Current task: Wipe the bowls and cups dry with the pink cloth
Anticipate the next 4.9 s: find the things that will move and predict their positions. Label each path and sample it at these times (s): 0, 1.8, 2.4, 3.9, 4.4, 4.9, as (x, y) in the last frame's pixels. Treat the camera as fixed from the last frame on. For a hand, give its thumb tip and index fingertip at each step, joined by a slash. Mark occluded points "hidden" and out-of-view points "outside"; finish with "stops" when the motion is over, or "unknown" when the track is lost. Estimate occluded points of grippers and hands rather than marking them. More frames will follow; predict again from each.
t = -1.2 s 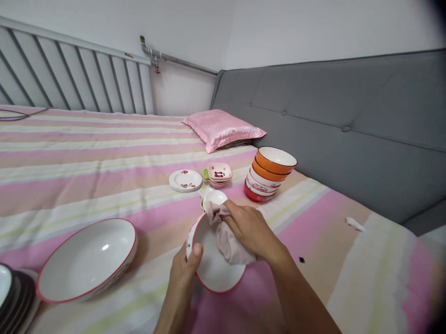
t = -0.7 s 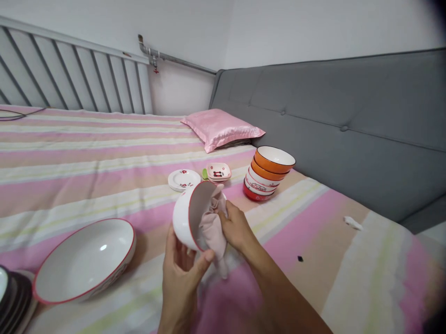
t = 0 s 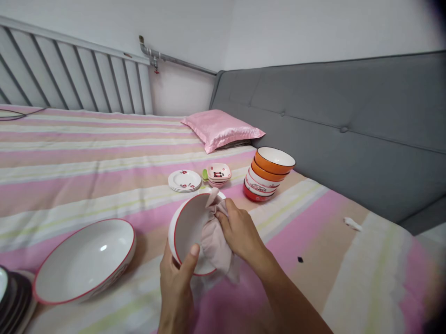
white bowl with red rim: (195, 233) hidden (207, 222) (225, 292) (212, 228) (187, 233)
pink cloth: (217, 241) (212, 239) (225, 219) (216, 240) (229, 221) (211, 232)
right hand: (220, 211)/(219, 211) (235, 236)/(218, 235) (221, 215)/(220, 210) (230, 242)/(224, 237) (222, 215)/(220, 208) (204, 227)/(206, 214)

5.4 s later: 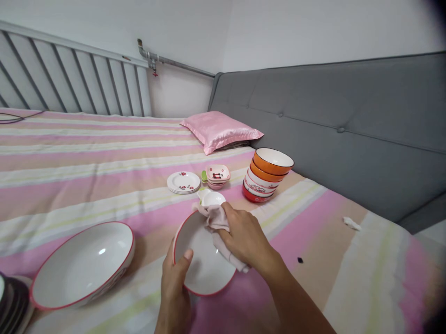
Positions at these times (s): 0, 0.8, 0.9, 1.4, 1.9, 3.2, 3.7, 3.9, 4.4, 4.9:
white bowl with red rim: (204, 253) (226, 283) (223, 277) (175, 244) (177, 241) (257, 167) (337, 181) (338, 190) (301, 202) hidden
pink cloth: (220, 228) (210, 237) (210, 233) (222, 212) (205, 247) stops
left hand: (194, 244)/(190, 227) (206, 244)/(214, 240) (206, 242)/(212, 237) (156, 246)/(151, 234) (159, 252)/(154, 232) (210, 239)/(213, 237) (217, 240)/(217, 240) (219, 240)/(217, 239) (224, 241)/(219, 239) (224, 241)/(219, 239)
right hand: (224, 227)/(221, 219) (229, 236)/(219, 232) (227, 232)/(217, 228) (224, 218)/(228, 211) (213, 217)/(207, 223) (259, 192)/(253, 189) (308, 192)/(306, 189) (309, 198)/(307, 193) (288, 200)/(287, 203) unknown

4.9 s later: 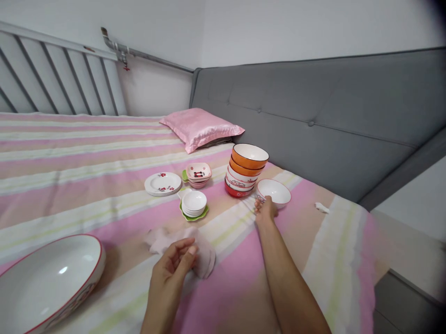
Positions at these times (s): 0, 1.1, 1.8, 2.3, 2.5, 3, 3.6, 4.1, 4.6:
white bowl with red rim: (46, 283) (46, 283) (100, 258) (188, 249) (184, 249) (169, 251) (176, 246) stops
pink cloth: (186, 249) (186, 249) (189, 246) (183, 220) (174, 232) (180, 242) (198, 244) (178, 280) (206, 283)
left hand: (197, 244)/(195, 242) (85, 280)/(111, 271) (131, 268)/(123, 262) (181, 254)/(184, 262) (176, 255)/(180, 266) (166, 256)/(159, 255) (163, 242)/(168, 236) (161, 244)/(163, 238) (160, 242)/(163, 234)

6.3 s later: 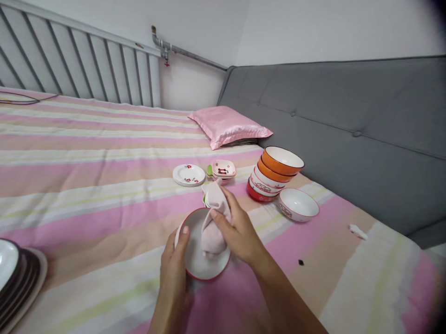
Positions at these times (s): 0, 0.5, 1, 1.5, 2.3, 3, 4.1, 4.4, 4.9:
white bowl with red rim: (203, 244) (212, 250) (214, 252) (217, 256) (215, 252) (215, 259) (181, 243) (191, 237) (217, 266)
pink cloth: (215, 221) (209, 225) (213, 217) (219, 224) (215, 241) (208, 238) (202, 237) (211, 233) (205, 247)
left hand: (190, 224)/(191, 219) (196, 224)/(200, 219) (195, 225)/(197, 219) (200, 226)/(202, 219) (199, 224)/(206, 223) (200, 227)/(202, 221) (162, 242)/(155, 226) (176, 242)/(161, 218) (223, 252)/(214, 236)
right hand: (214, 209)/(218, 182) (203, 222)/(214, 187) (217, 209)/(217, 207) (228, 199)/(231, 190) (220, 221)/(209, 223) (199, 232)/(196, 210) (197, 224)/(197, 214) (206, 218)/(206, 210) (220, 238)/(194, 239)

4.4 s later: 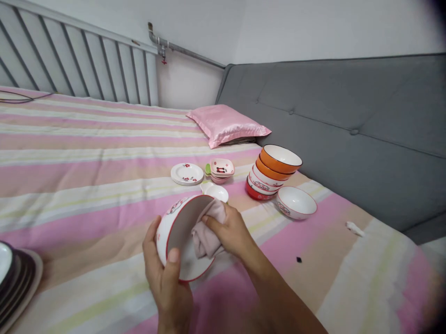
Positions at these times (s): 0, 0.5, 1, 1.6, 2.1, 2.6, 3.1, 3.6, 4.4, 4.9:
white bowl with red rim: (188, 237) (215, 264) (211, 259) (195, 244) (179, 240) (214, 261) (212, 263) (205, 246) (196, 241) (194, 239)
pink cloth: (208, 232) (202, 246) (210, 231) (209, 225) (200, 235) (205, 238) (205, 240) (219, 218) (218, 209) (194, 252)
left hand: (173, 242)/(158, 218) (221, 251)/(212, 235) (203, 246)/(196, 224) (187, 245)/(172, 221) (177, 245)/(152, 226) (218, 248)/(211, 231) (207, 258)/(207, 245) (198, 256)/(192, 216) (188, 238)/(184, 229) (189, 233)/(187, 232)
right hand: (204, 217)/(203, 209) (218, 236)/(192, 238) (220, 230)/(197, 221) (205, 215)/(201, 205) (192, 220)/(190, 211) (218, 232)/(197, 228) (221, 232)/(196, 228) (223, 220)/(207, 202) (221, 211)/(221, 196) (203, 265)/(181, 244)

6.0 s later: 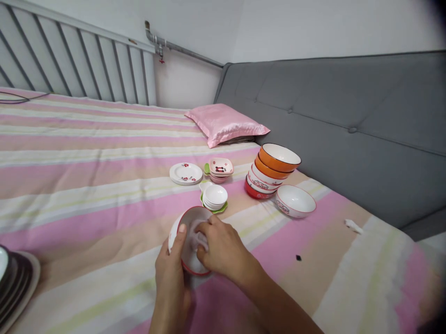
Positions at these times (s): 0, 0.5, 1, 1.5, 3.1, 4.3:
white bowl with red rim: (194, 239) (194, 239) (193, 238) hidden hidden (185, 235)
pink cloth: (199, 244) (192, 242) (196, 231) (196, 258) (195, 260) hidden
right hand: (200, 246)/(195, 233) (183, 250)/(174, 237) (199, 233)/(193, 223) (191, 237)/(201, 256) (203, 254)/(187, 261) (199, 250)/(190, 229)

